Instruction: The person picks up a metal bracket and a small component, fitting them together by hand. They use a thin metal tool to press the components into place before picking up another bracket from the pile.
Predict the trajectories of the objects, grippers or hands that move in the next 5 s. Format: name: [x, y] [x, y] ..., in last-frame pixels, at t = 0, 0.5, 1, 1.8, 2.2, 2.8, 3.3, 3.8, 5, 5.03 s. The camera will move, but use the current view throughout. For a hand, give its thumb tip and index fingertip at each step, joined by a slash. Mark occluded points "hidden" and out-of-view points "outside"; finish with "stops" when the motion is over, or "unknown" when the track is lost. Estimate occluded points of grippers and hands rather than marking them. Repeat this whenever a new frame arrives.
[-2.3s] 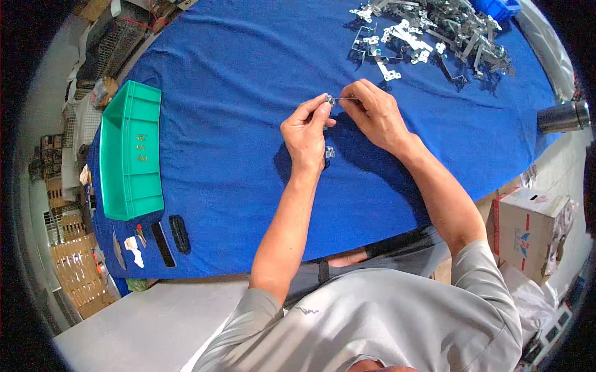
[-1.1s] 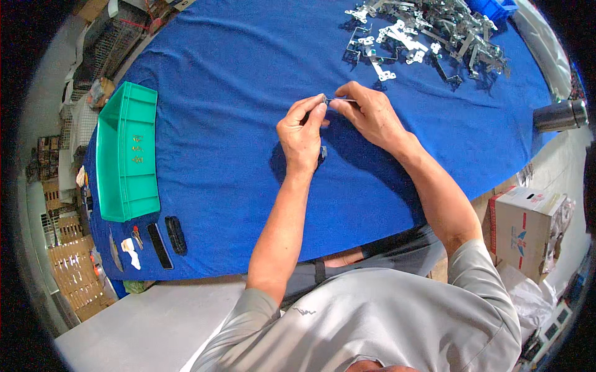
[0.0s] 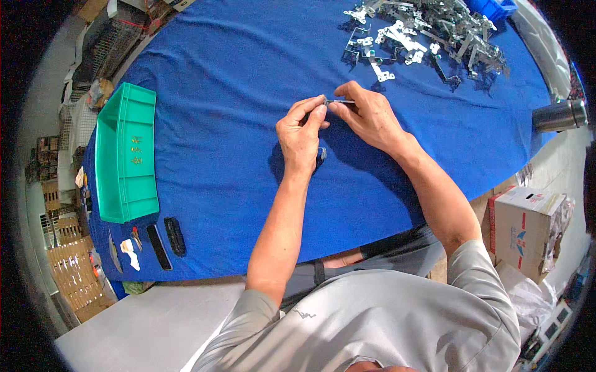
thin metal tool: [343, 101] [342, 102] [331, 101] [341, 103] [342, 102] [331, 100] [342, 101] [343, 101] [330, 101] [330, 101]

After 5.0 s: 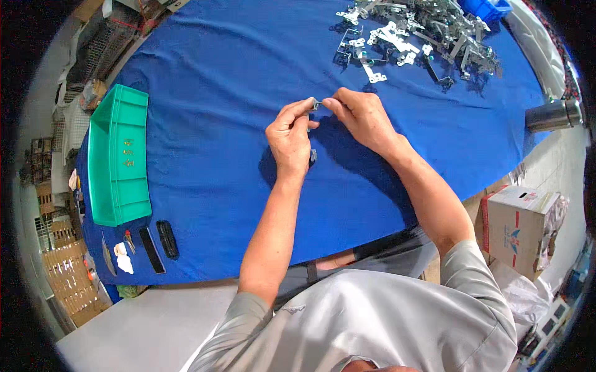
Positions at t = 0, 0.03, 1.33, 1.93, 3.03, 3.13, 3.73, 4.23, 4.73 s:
thin metal tool: [321, 102] [322, 102] [335, 103] [335, 103] [334, 103] [322, 102] [335, 104] [324, 103] [335, 104]

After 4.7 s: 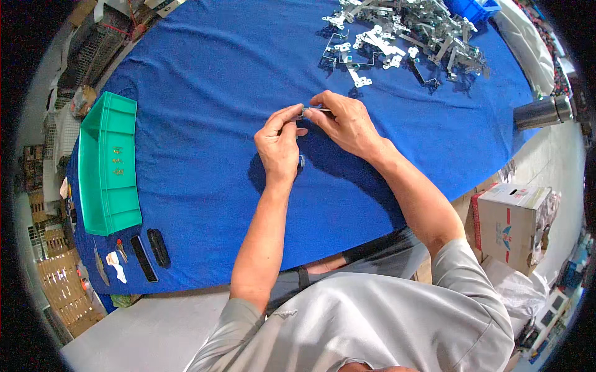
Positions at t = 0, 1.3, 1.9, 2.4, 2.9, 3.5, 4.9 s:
left hand: [293, 118]/[299, 105] [261, 104]/[276, 88] [294, 107]/[295, 97] [298, 111]/[295, 100] stops

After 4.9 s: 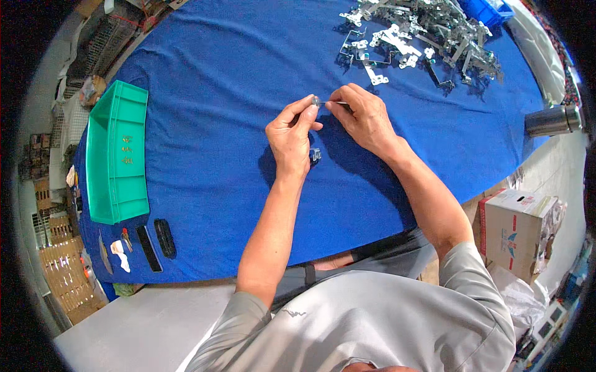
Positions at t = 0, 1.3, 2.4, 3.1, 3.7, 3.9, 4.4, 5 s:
thin metal tool: [337, 102] [333, 102] [338, 105] [335, 104] [336, 103] [325, 102] [336, 104] [324, 102]

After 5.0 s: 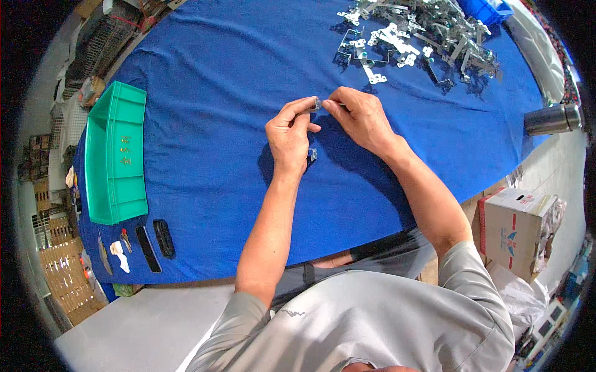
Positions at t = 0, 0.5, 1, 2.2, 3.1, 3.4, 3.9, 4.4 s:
thin metal tool: [322, 101] [332, 103] [335, 103] [321, 100] [334, 102] stops

